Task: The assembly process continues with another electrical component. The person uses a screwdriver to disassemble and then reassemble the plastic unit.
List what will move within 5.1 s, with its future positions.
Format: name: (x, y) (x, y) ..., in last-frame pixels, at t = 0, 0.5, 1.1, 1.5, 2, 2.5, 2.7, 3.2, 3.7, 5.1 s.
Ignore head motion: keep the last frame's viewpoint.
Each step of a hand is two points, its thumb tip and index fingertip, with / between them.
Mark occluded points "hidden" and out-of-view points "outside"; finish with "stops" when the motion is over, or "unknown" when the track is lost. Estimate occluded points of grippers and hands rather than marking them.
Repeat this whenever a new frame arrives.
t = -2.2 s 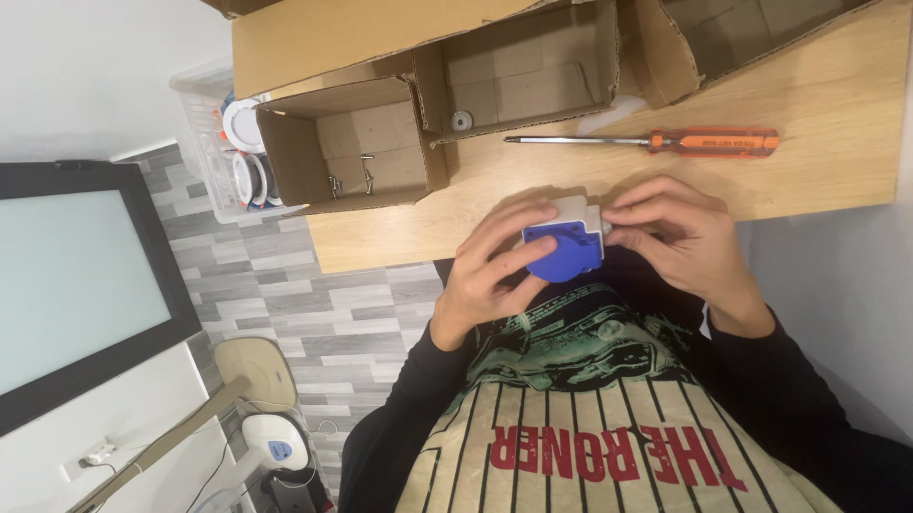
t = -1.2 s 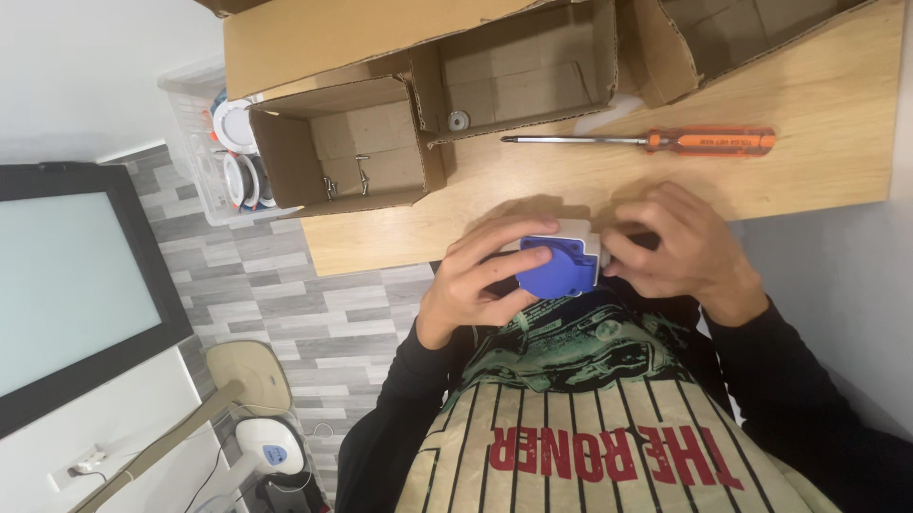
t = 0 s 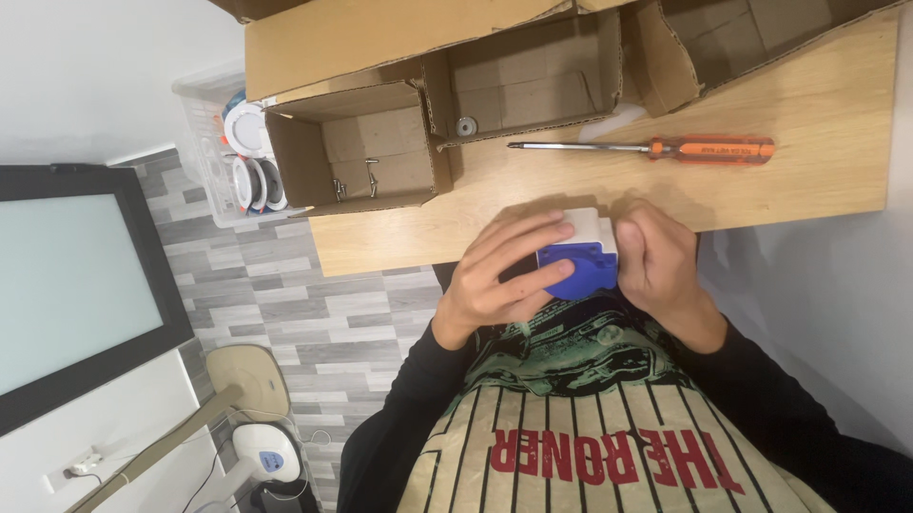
blue and white plastic socket: (576, 256) (574, 235) (580, 233) (582, 232) (577, 229) (585, 233) (581, 241) (561, 234) (565, 239) (583, 254)
orange-handled screwdriver: (658, 148) (658, 148) (658, 148) (658, 148) (658, 148) (700, 172) (820, 219) (490, 169) (432, 163) hidden
small silver screw: (371, 161) (371, 161) (371, 161) (371, 161) (371, 161) (371, 161) (371, 161) (371, 161) (359, 170) (550, 237)
left hand: (571, 277)/(579, 269) (577, 258)/(563, 223) (587, 254)/(572, 219) (588, 253)/(574, 217) (578, 251)/(567, 216) (591, 261)/(577, 221) (580, 269)/(576, 233) (566, 259)/(563, 224) (579, 264)/(563, 225) (537, 262)/(533, 242)
right hand: (624, 228)/(619, 244) outside outside unknown

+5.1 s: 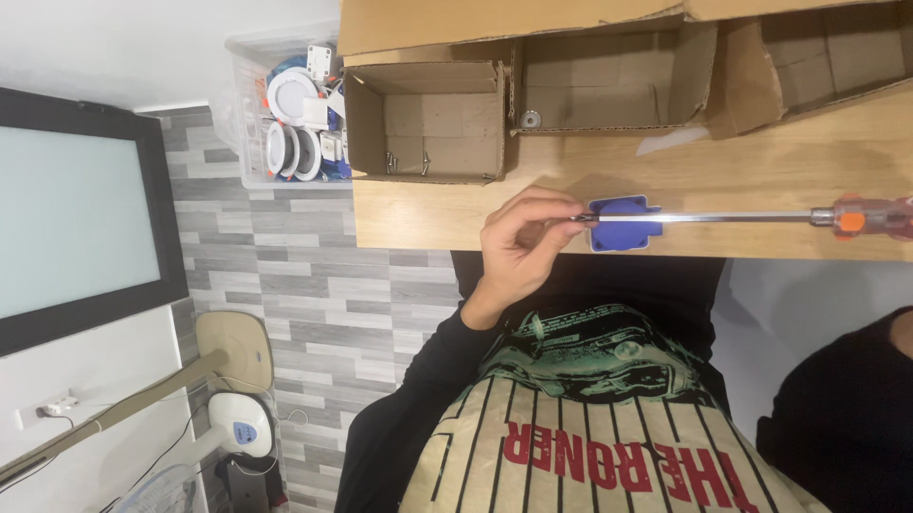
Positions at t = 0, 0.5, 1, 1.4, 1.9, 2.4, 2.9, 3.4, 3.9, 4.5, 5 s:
blue and white plastic socket: (623, 224) (623, 224) (627, 223) (627, 228) (630, 229) (632, 229) (632, 227) (629, 229) (635, 227) (642, 226) (645, 226)
orange-handled screwdriver: hidden hidden (814, 252) (781, 252) (739, 258) (753, 249) (723, 261) (744, 249) (740, 253) (800, 238) (793, 276)
small silver screw: (582, 218) (602, 232) (648, 246) (651, 240) (656, 237) (659, 236) (650, 240) (659, 235) (661, 235) (672, 234) hidden
left hand: (580, 224)/(580, 204) (602, 244)/(601, 231) (639, 258)/(649, 216) (624, 258)/(642, 216) (629, 260)/(649, 214) (632, 259)/(651, 214) (633, 259)/(650, 211) (631, 259)/(647, 213) (636, 258)/(652, 213) (643, 262)/(659, 213) (646, 259)/(662, 213)

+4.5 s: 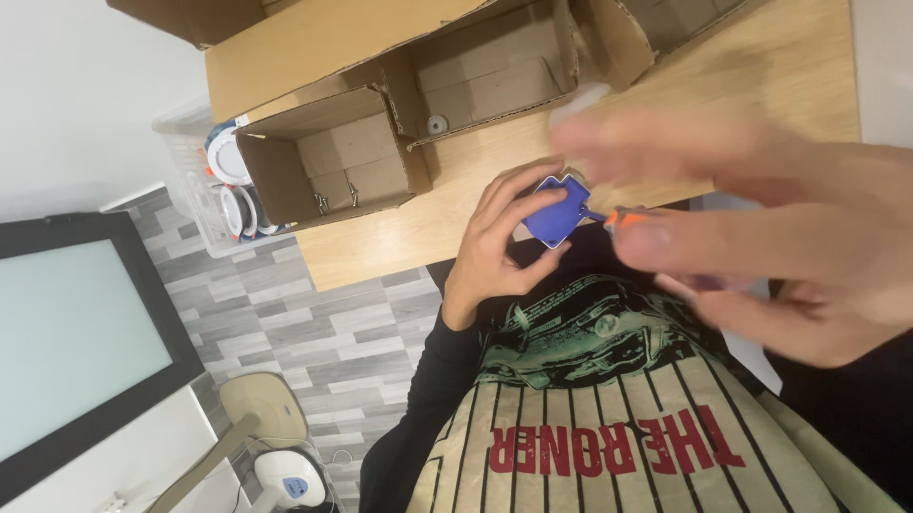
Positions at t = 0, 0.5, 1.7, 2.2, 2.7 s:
blue and white plastic socket: (555, 209) (556, 209) (543, 198) (530, 184) (511, 177)
orange-handled screwdriver: (619, 224) (652, 246) (615, 174) (575, 163) (564, 214)
left hand: (570, 243)/(564, 193) (571, 240)/(566, 194) (558, 227)/(549, 177) (548, 215)/(546, 167) (536, 207)/(527, 165)
right hand: (670, 242)/(623, 239) (639, 251)/(606, 228) (505, 212)/(590, 93) (575, 179)/(570, 138) (556, 220)/(542, 179)

